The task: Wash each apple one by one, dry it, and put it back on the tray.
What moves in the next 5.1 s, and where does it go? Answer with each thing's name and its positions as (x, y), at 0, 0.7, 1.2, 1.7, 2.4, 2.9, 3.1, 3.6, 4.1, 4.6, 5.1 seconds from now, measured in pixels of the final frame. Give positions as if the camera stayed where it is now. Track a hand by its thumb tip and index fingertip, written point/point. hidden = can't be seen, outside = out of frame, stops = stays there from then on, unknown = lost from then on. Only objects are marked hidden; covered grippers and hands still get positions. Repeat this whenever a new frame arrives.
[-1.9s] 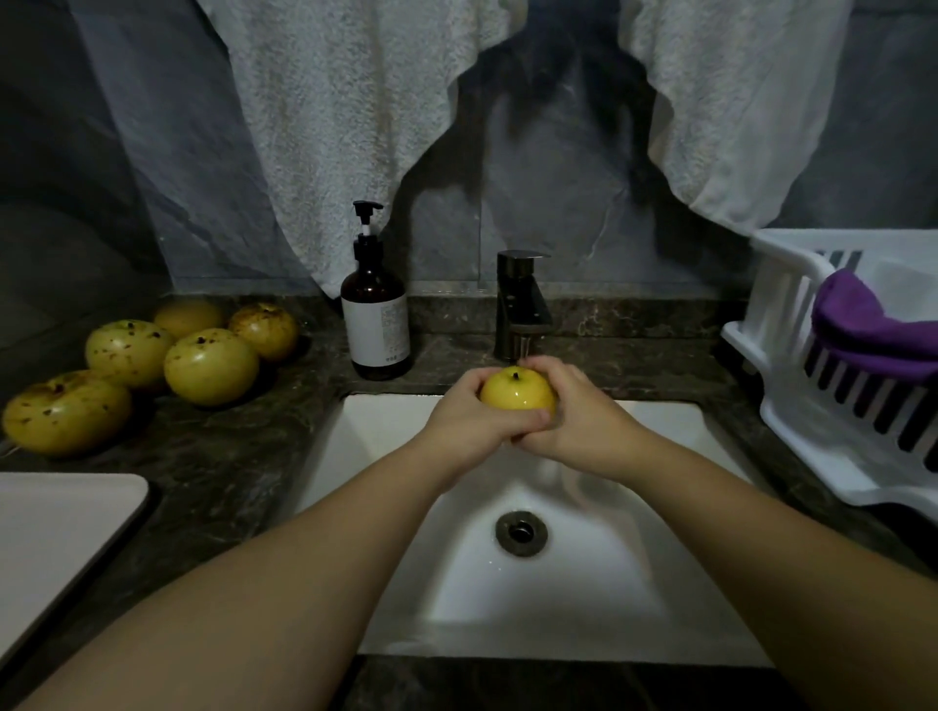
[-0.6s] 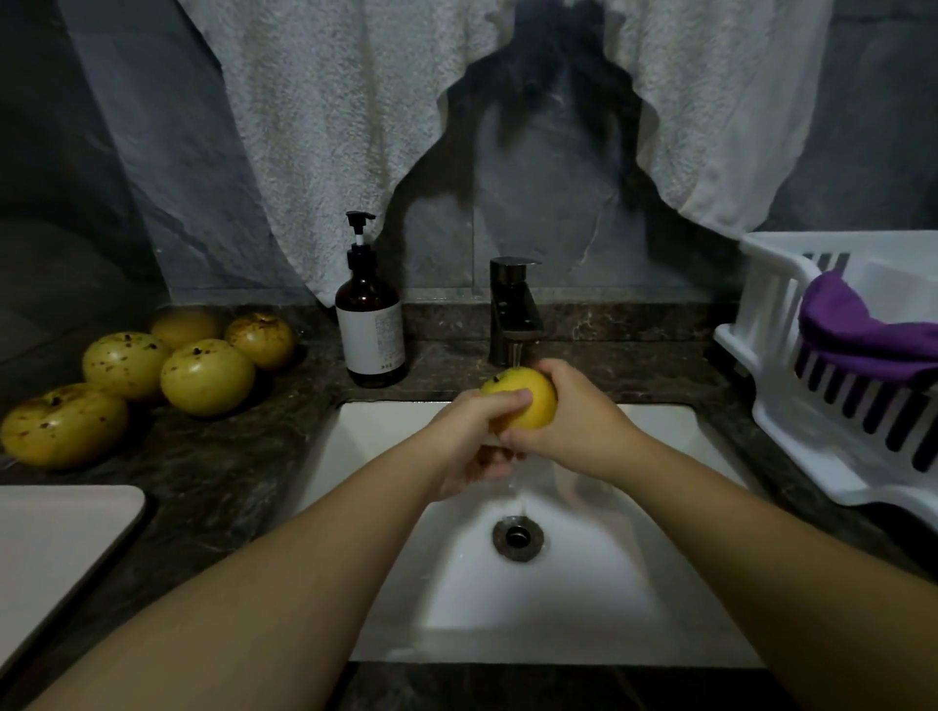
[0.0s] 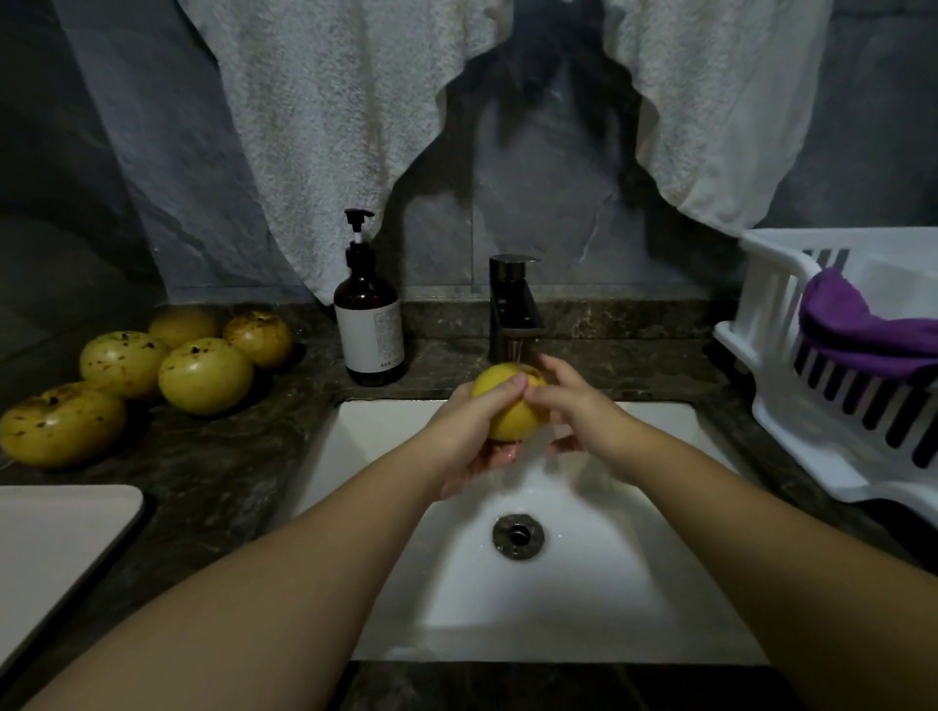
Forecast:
yellow apple with stem: (510, 402) (514, 401) (517, 405) (515, 406) (508, 400) (520, 395) (521, 398) (519, 430) (562, 400) (555, 398) (564, 395)
left hand: (526, 373)/(509, 387) (495, 352)/(512, 384) (490, 356)/(504, 384) (487, 357)/(513, 393) (525, 376)/(506, 388) (539, 391)/(507, 368) (545, 398)/(508, 369) (546, 460)/(503, 390) (501, 407)/(503, 380) (488, 386)/(500, 392) (492, 388)/(502, 394)
right hand: (516, 388)/(523, 358) (516, 361)/(516, 376) (524, 356)/(520, 373) (522, 355)/(520, 377) (516, 390)/(530, 328) (489, 298)/(498, 252) (491, 295)/(498, 260) (520, 404)/(529, 385) (528, 405)/(570, 363) (520, 412)/(563, 366) (530, 405)/(573, 369)

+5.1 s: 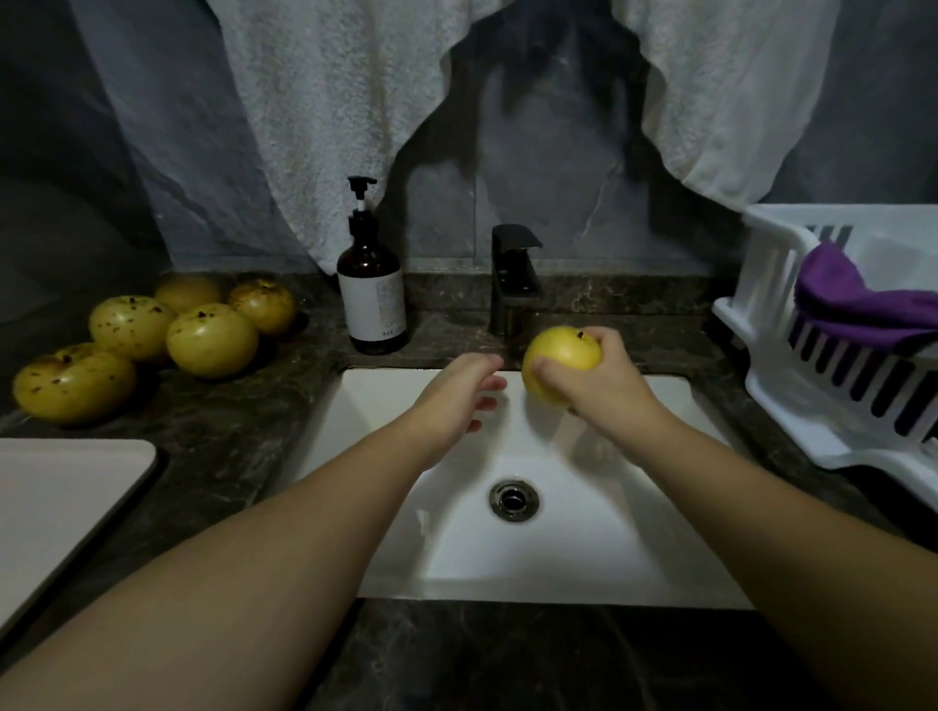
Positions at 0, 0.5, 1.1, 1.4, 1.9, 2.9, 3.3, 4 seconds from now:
yellow apple with stem: (561, 365) (556, 403) (558, 420) (539, 367) (335, 349) outside outside outside
left hand: (492, 357)/(502, 363) (510, 367)/(515, 361) (517, 382)/(519, 357) (534, 390)/(518, 336) (301, 380)/(292, 329) outside outside outside/(12, 352)
right hand: (528, 373)/(571, 341) (523, 398)/(562, 371) (526, 410)/(560, 393) (537, 338)/(524, 354) (316, 345)/(330, 318) outside outside (35, 401)/(104, 327)

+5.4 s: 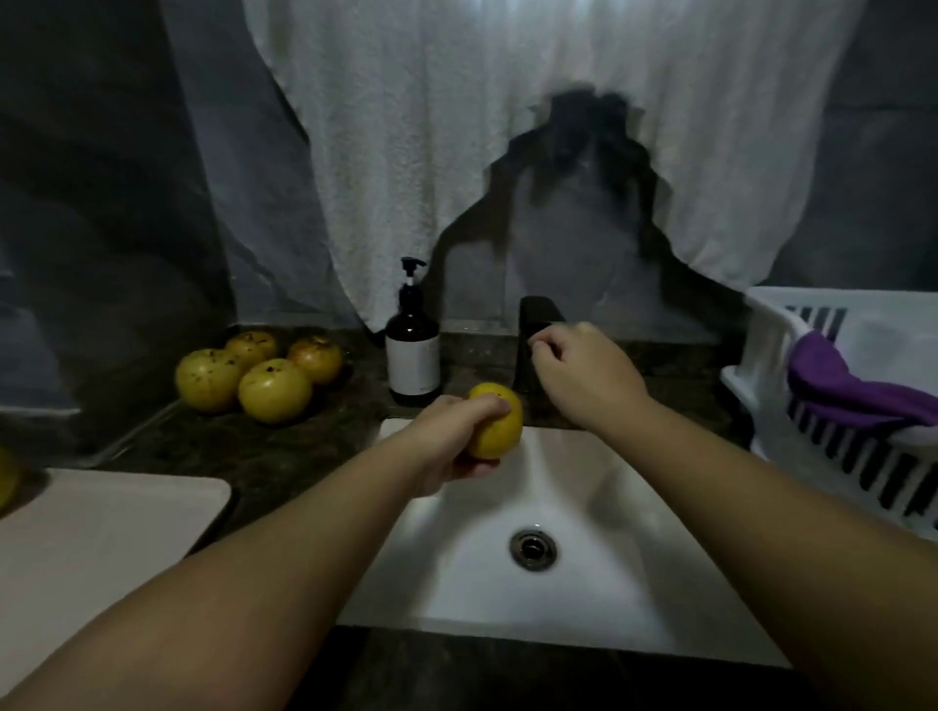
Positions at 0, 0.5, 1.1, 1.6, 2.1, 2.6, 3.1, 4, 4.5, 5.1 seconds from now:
golden yellow apple: (492, 421) (529, 418) (542, 426) (539, 438) stops
left hand: (509, 401)/(491, 407) (545, 393)/(526, 398) (550, 403)/(541, 408) (535, 398)/(550, 444) (531, 399)/(548, 444) (534, 397)/(550, 448) (529, 396)/(548, 450) (530, 396)/(538, 437) (535, 393)/(535, 425) (527, 397)/(546, 442)
right hand: (537, 338)/(528, 337) (552, 338)/(547, 307) (574, 341)/(570, 349) (543, 398)/(540, 417) (542, 396)/(538, 405) (544, 394)/(540, 414) (541, 394)/(537, 417) (544, 396)/(535, 423) (550, 393)/(533, 433) (543, 399)/(540, 412)

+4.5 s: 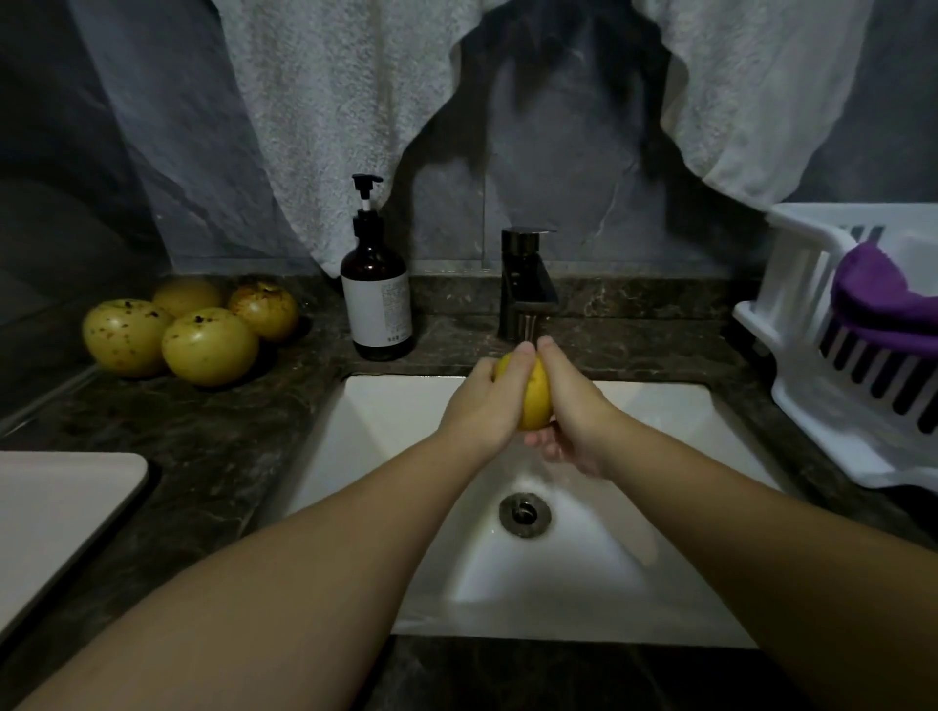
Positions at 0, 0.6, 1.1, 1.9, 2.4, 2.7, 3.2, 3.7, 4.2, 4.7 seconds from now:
left hand: (522, 336)/(523, 375) (513, 343)/(536, 394) (520, 340)/(543, 396) (520, 343)/(537, 402) (517, 341)/(529, 387) (518, 340)/(527, 378) (506, 340)/(520, 386) (516, 336)/(530, 382) (499, 335)/(514, 353) (507, 338)/(525, 357)
right hand: (539, 337)/(521, 385) (531, 344)/(528, 360) (543, 340)/(533, 367) (539, 340)/(529, 366) (539, 343)/(522, 384) (534, 336)/(523, 364) (538, 331)/(519, 361) (531, 331)/(519, 354) (519, 333)/(525, 329) (526, 339)/(529, 344)

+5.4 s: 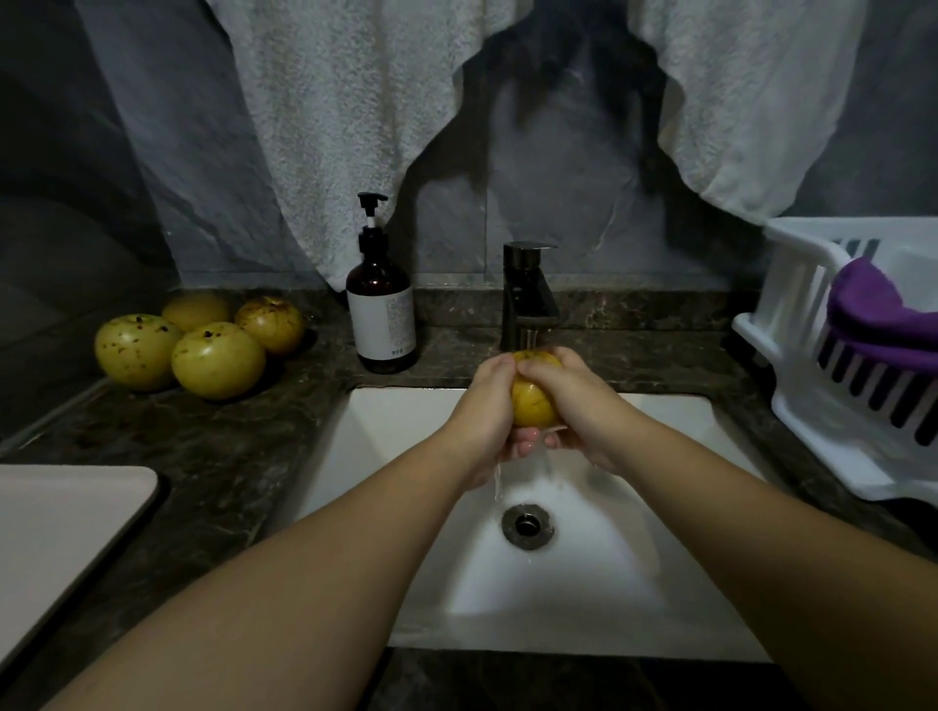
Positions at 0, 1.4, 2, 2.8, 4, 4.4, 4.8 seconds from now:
left hand: (506, 355)/(521, 358) (522, 357)/(526, 370) (526, 357)/(519, 365) (518, 361)/(524, 369) (522, 340)/(518, 355) stops
right hand: (520, 356)/(527, 350) (523, 361)/(522, 344) (528, 364)/(523, 343) (510, 402)/(531, 369) (505, 408)/(533, 333) (501, 403)/(527, 354) (502, 398)/(536, 342)

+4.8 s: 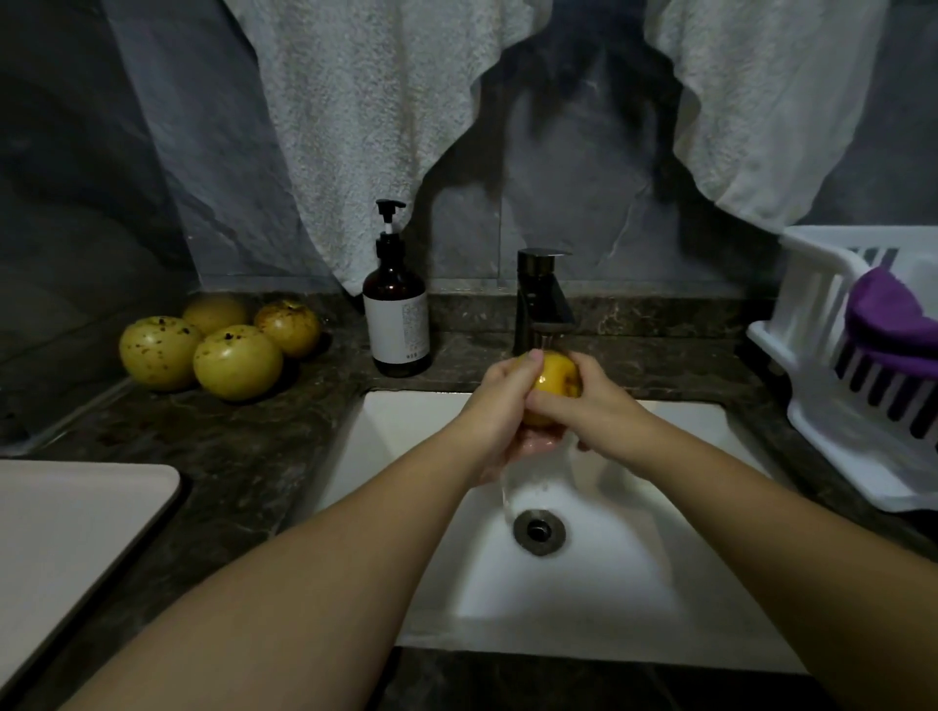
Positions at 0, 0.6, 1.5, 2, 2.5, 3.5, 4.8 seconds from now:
golden yellow apple: (548, 388) (546, 384) (529, 378) (541, 381) (543, 428) (585, 399) (496, 414)
left hand: (540, 348)/(536, 358) (536, 347)/(535, 356) (558, 381)/(522, 363) (569, 388)/(535, 372) (576, 435)/(536, 415) (523, 357)/(531, 387) (528, 416)/(493, 384)
right hand: (516, 403)/(549, 347) (514, 413)/(543, 366) (565, 340)/(583, 271) (551, 306)/(530, 253) (540, 469)/(540, 371) (554, 425)/(585, 354) (561, 445)/(570, 428)

